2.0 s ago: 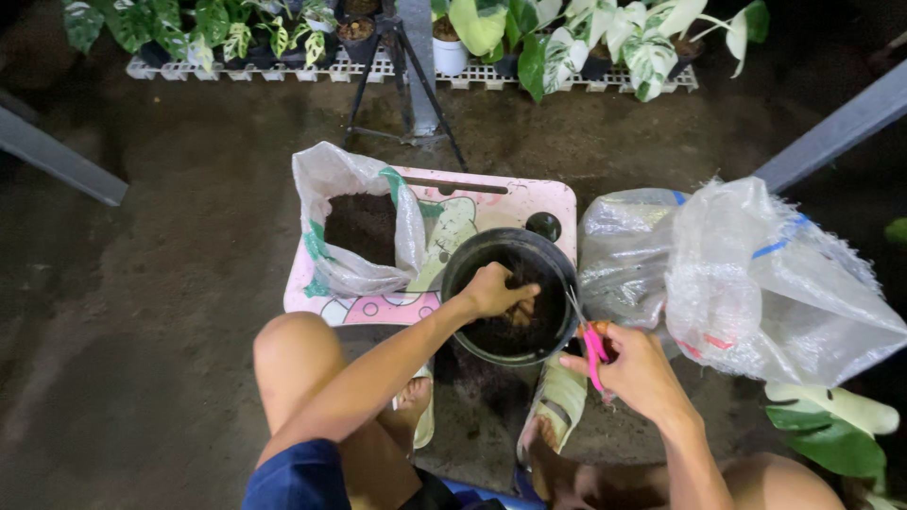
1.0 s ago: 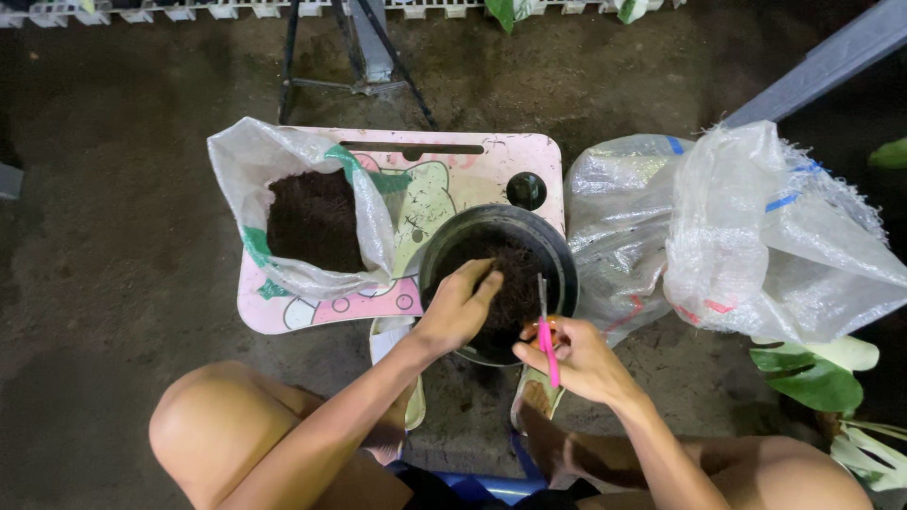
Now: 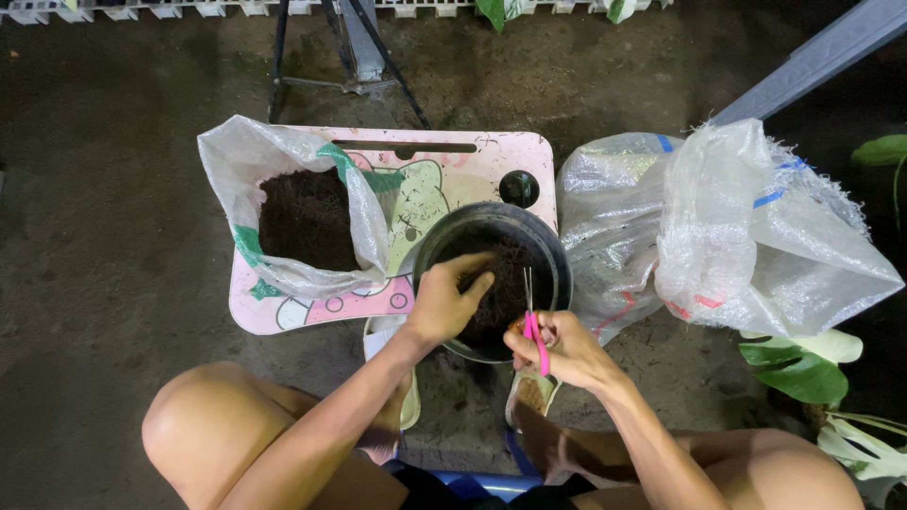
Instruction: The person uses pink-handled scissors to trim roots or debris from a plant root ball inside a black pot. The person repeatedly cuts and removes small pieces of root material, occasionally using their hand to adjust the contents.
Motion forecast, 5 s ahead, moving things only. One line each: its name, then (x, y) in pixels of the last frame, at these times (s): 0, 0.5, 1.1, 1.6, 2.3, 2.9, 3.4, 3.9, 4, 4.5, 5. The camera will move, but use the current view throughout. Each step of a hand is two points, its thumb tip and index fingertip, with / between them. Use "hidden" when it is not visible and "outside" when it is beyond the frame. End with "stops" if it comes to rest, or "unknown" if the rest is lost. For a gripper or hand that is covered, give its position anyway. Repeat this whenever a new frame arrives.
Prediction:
clump of dark roots: (486, 278) (489, 283) (487, 294) (487, 273) (487, 287) (481, 287) (489, 277) (492, 285) (494, 295) (484, 278) (490, 285)
left hand: (489, 277)/(489, 257) (506, 282)/(495, 273) (497, 295)/(497, 282) (496, 273)/(491, 255) (498, 293)/(498, 285) (495, 293)/(495, 283) (500, 280)/(497, 266) (503, 296)/(504, 291) (504, 304)/(504, 300) (489, 268)/(496, 265) (501, 282)/(500, 280)

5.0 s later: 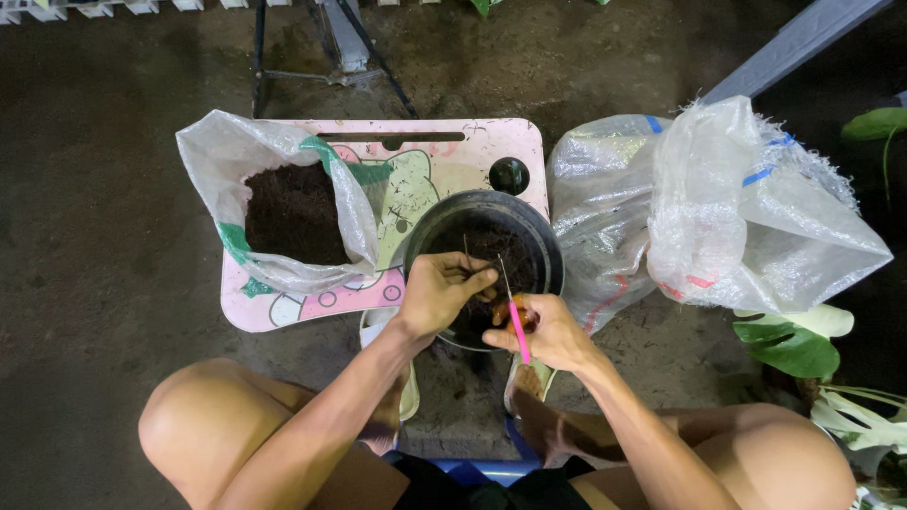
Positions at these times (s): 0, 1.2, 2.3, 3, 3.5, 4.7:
left hand: (491, 274)/(491, 272) (490, 301)/(490, 297) (475, 253)/(479, 244) (494, 275)/(495, 274) (495, 281)/(496, 279) (495, 273)/(496, 269)

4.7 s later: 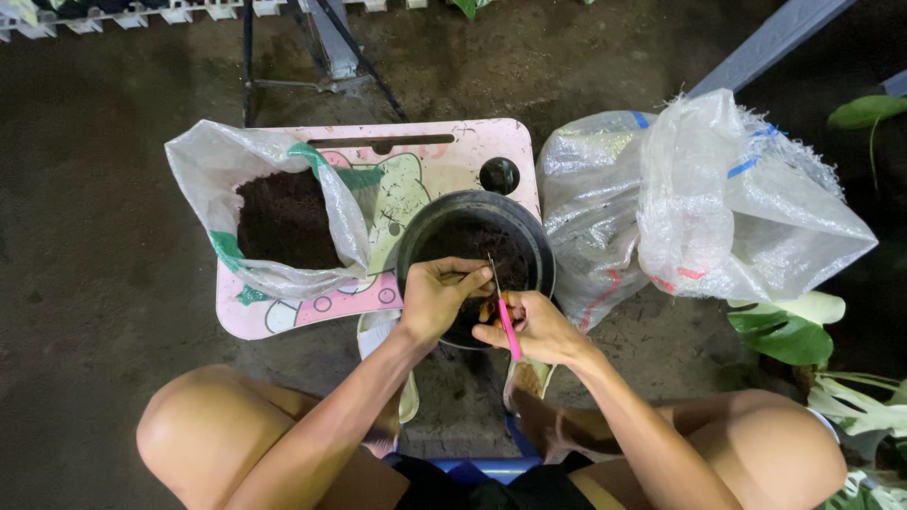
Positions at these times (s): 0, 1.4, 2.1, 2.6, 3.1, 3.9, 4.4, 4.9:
pink-handled scissors: (503, 307) (503, 312) (506, 311) (503, 312) (502, 310) (556, 316) (508, 315) (503, 310)
clump of dark roots: (479, 280) (477, 290) (473, 267) (482, 291) (480, 293) (465, 263) (476, 268) (469, 283)
left hand: (485, 273)/(486, 269) (485, 283)/(487, 278) (477, 261)/(478, 251) (483, 278)/(486, 275) (483, 282)/(484, 279) (473, 249)/(467, 246) (491, 259)/(479, 251) (478, 279)/(479, 270)
right hand: (477, 334)/(489, 327) (477, 335)/(502, 342) (481, 332)/(490, 334) (479, 337)/(493, 333) (479, 335)/(498, 341) (526, 336)/(533, 325) (480, 340)/(493, 341) (479, 328)/(498, 344)

